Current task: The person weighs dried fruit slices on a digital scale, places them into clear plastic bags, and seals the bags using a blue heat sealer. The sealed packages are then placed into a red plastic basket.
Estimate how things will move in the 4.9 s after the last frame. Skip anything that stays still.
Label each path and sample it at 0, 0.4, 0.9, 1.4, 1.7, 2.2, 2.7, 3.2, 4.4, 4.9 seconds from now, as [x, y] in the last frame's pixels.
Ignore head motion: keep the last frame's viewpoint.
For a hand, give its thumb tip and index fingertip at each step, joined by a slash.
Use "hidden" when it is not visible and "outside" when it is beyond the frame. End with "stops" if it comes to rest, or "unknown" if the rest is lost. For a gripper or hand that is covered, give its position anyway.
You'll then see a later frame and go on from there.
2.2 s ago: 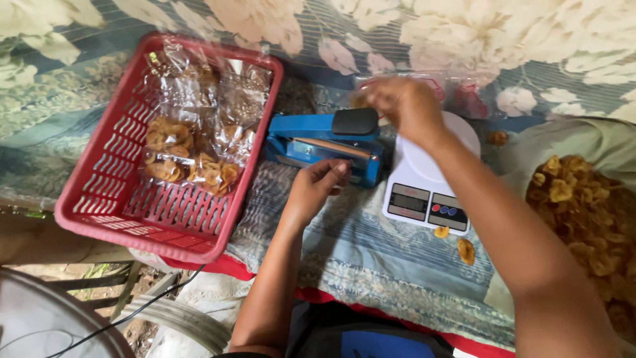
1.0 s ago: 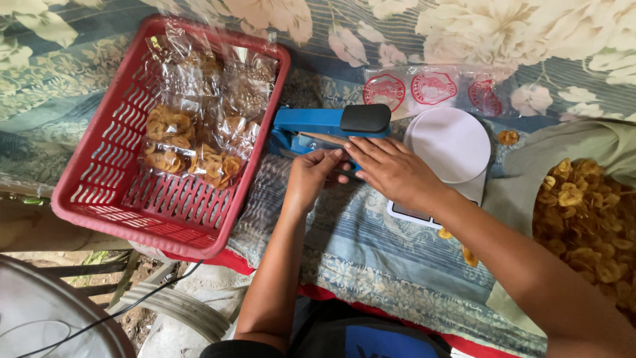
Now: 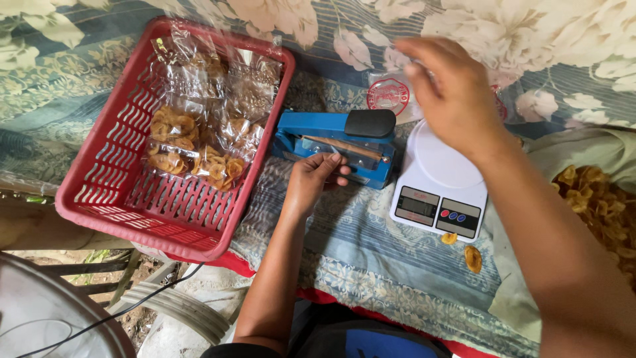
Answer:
blue heat sealer with black handle: [335, 136] [317, 136] [326, 135] stops
clear plastic bag of dried fruit slices: [358, 159] [351, 161] [352, 160] [353, 160] [353, 160] [345, 158] [342, 156] [342, 156] [341, 153] [351, 158]
right hand: [408, 76]/[399, 51] [308, 108]/[300, 85] [329, 114]/[324, 99] [334, 118]/[329, 104] [335, 118]/[331, 107] [350, 121]/[337, 110] [347, 125]/[338, 114] [349, 122]/[336, 113] [348, 120]/[334, 108] [350, 116]/[337, 109]

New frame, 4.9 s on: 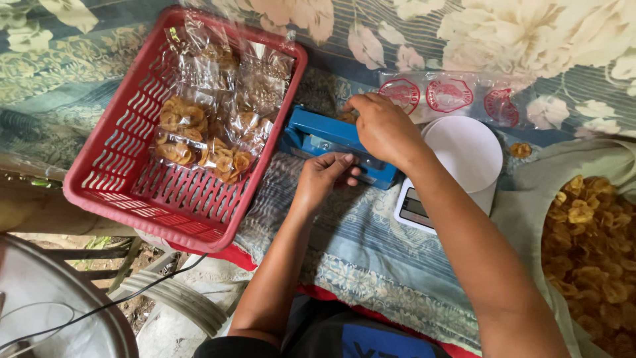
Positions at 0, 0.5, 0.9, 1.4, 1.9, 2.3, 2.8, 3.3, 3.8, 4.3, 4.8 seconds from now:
left hand: [348, 156]/[356, 163] [351, 153]/[359, 158] [362, 148]/[370, 154] [355, 156]/[361, 162] [354, 153]/[360, 159] [354, 152]/[360, 158] [355, 150]/[362, 156] [353, 152]/[359, 158] [353, 151]/[359, 160] [352, 150]/[358, 161] [350, 153]/[354, 163]
right hand: [363, 116]/[350, 109] [353, 100]/[341, 91] [353, 99]/[341, 91] [351, 103]/[341, 95] [353, 114]/[342, 107] [357, 116]/[345, 110] [364, 78]/[356, 69] [392, 122]/[399, 126] [380, 110]/[382, 105] [386, 113]/[392, 101] [348, 109]/[366, 115]

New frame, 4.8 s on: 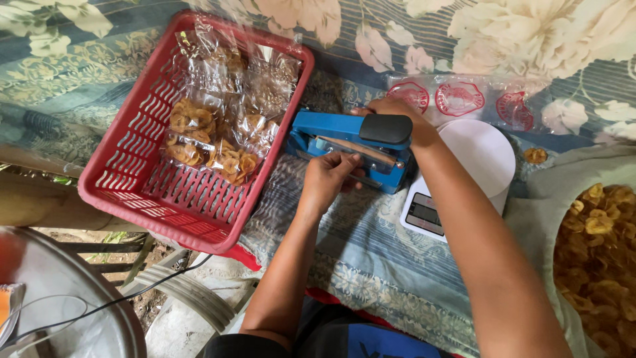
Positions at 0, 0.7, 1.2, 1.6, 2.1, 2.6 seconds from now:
right hand: [354, 112]/[372, 119] [358, 102]/[370, 117] [370, 96]/[381, 98] [359, 53]/[357, 48] [348, 95]/[331, 87] [355, 103]/[338, 97]

